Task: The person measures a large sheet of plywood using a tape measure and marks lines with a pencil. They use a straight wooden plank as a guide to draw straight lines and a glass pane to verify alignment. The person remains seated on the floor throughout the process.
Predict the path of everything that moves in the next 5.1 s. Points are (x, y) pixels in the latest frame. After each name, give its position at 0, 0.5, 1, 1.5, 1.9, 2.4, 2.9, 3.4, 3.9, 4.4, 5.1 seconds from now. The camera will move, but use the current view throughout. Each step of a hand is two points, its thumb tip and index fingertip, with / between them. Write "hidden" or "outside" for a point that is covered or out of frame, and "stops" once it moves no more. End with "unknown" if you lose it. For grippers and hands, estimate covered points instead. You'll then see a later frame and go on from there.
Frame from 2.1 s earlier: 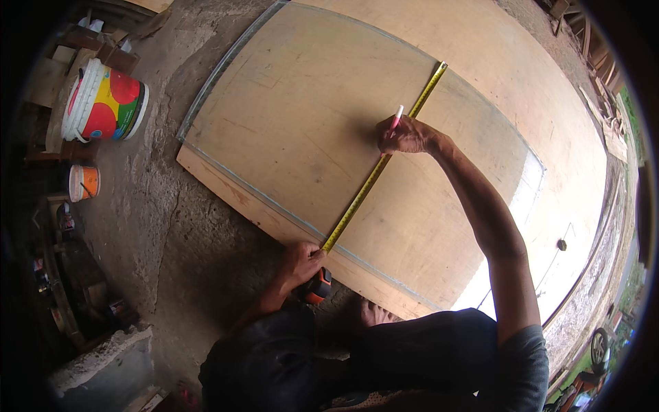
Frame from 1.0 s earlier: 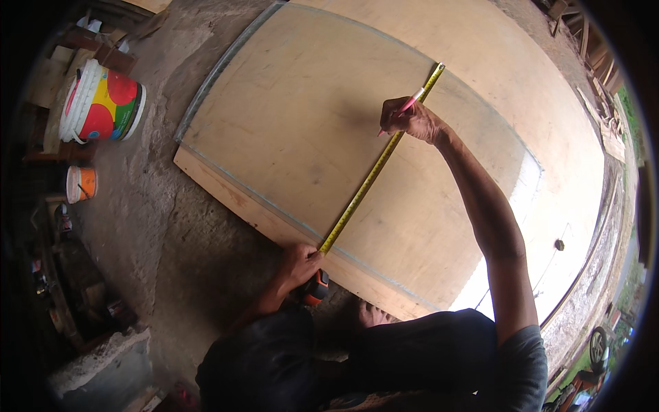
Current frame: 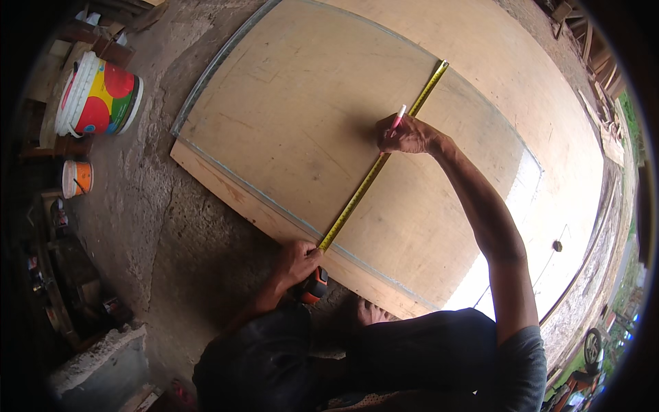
orange and black tape measure: (314, 285) (314, 286) (314, 286) (312, 287) (252, 231) (195, 187) (193, 191) stops
pink marker pen: (396, 121) (396, 121) (397, 120) (408, 106) (422, 96) (402, 117) (328, 77) (249, 30) (244, 41) stops
left hand: (321, 250)/(308, 260) (321, 251)/(308, 259) (320, 251)/(308, 259) (322, 252)/(314, 261) (260, 194)/(265, 204) (204, 155)/(207, 160) (194, 157)/(193, 168) stops
right hand: (380, 148)/(384, 148) (380, 148)/(384, 148) (379, 146)/(381, 147) (383, 119)/(382, 119) (390, 101)/(393, 102) (375, 128)/(378, 127) (306, 96)/(305, 91) (232, 53)/(236, 54) (235, 65)/(238, 65) stops

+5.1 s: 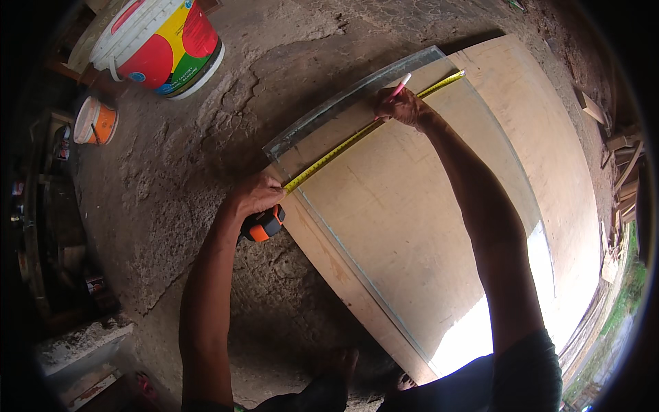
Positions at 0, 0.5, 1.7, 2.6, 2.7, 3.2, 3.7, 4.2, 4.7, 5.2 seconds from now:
orange and black tape measure: (264, 225) (262, 224) (247, 223) (444, 267) (460, 267) (448, 282) (454, 320) (462, 331) (455, 324) (457, 327)
pink marker pen: (396, 90) (394, 91) (413, 107) (496, 317) (494, 325) (440, 356) outside outside outside outside
left hand: (283, 194)/(274, 198) (281, 193)/(273, 196) (270, 188)/(261, 197) (498, 227)/(479, 245) (512, 231)/(492, 247) (495, 251)/(474, 265) (505, 287)/(484, 299) (509, 299)/(491, 313) (504, 292)/(486, 305) (506, 294)/(487, 308)
right hand: (375, 112)/(377, 114) (373, 111)/(374, 112) (385, 104)/(381, 104) (493, 326)/(493, 312) (490, 333)/(490, 322) (433, 368)/(441, 348) outside/(429, 409) outside outside outside/(437, 410)

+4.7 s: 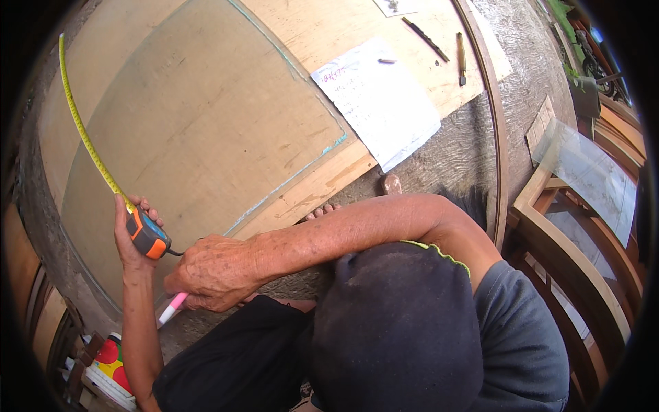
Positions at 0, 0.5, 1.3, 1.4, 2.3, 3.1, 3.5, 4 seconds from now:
pink marker pen: (176, 304) (178, 289) (359, 153) (359, 153) hidden (356, 158) (349, 153) (347, 152)
left hand: (117, 196)/(135, 201) (116, 196)/(134, 202) (113, 201)/(131, 206) (113, 201)/(130, 207) (113, 203)/(131, 212) stops
right hand: (192, 307)/(190, 291) (186, 293)/(192, 277) (361, 156)/(358, 129) (360, 155)/(358, 129) unknown

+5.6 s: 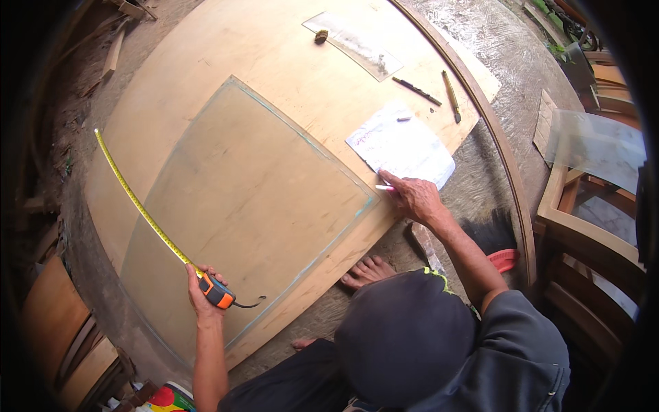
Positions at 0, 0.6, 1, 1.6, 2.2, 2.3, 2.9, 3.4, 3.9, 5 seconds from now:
orange and black tape measure: (216, 291) (216, 290) (216, 289) (217, 289) (217, 289) (218, 287) (264, 295) (270, 313) (278, 299) (320, 100)
pink marker pen: (388, 187) (393, 185) (399, 174) (401, 169) (388, 172) (392, 169) (300, 234) (279, 298) (283, 285) (310, 96)
white paper with notes: (402, 147) (404, 140) (410, 132) (416, 127) (408, 136) stops
right hand: (394, 194)/(384, 171) (401, 189)/(390, 169) (409, 179)/(397, 159) (404, 172)/(398, 155) (381, 181)/(380, 176) (382, 177)/(381, 172) (292, 246)/(290, 230) (276, 314)/(282, 305) (284, 303)/(288, 296) (312, 114)/(318, 92)

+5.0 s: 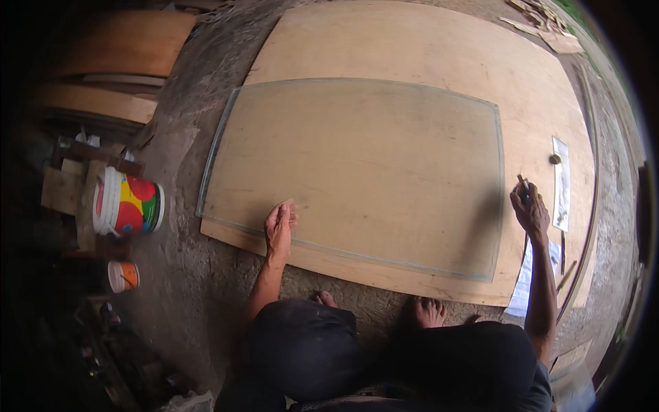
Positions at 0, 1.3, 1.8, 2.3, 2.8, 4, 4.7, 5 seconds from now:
orange and black tape measure: (526, 196) (539, 176) stops
pink marker pen: (522, 184) (527, 209) (531, 205) (524, 211) (545, 238) (535, 240) (535, 240) hidden
large glass pane: (355, 170) (366, 177) (371, 179) (377, 190) (374, 188) (355, 163) stops
wooden-handled scraper: (476, 328) (476, 328) (476, 328) (476, 328) (476, 328) (476, 328) (538, 277) (370, 155)
left hand: (282, 206)/(289, 201) (213, 172)/(216, 174) (217, 174)/(218, 175) (208, 176)/(208, 174) (208, 172)/(201, 172) (236, 201)/(225, 195) (237, 236)/(225, 234) (232, 227)/(219, 230)
right hand: (513, 194)/(526, 187) (528, 212)/(528, 219) (530, 212)/(531, 216) (520, 218)/(518, 222) (540, 242)/(543, 240) (519, 332)/(521, 330) (532, 276)/(539, 260) (393, 152)/(384, 142)

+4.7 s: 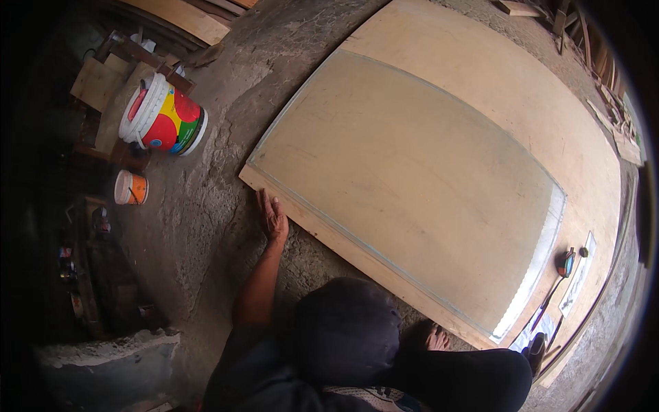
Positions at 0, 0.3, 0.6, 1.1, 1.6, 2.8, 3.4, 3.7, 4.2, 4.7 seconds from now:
wooden-handled scraper: (536, 348) (481, 193) (355, 133) (325, 131) (322, 118) (323, 120) (326, 116) (328, 116) (325, 112) (452, 146)
left hand: (275, 197)/(261, 188) (275, 186)/(257, 182) (276, 171)/(252, 169) (283, 174)/(258, 168) stops
right hand: (530, 345)/(539, 334) (494, 199)/(482, 181) (347, 130)/(348, 121) (317, 127)/(307, 120) (314, 114)/(300, 109) (314, 116)/(301, 111) (316, 110)/(305, 105) (318, 112)/(307, 108) (312, 111)/(302, 106) (441, 138)/(424, 115)

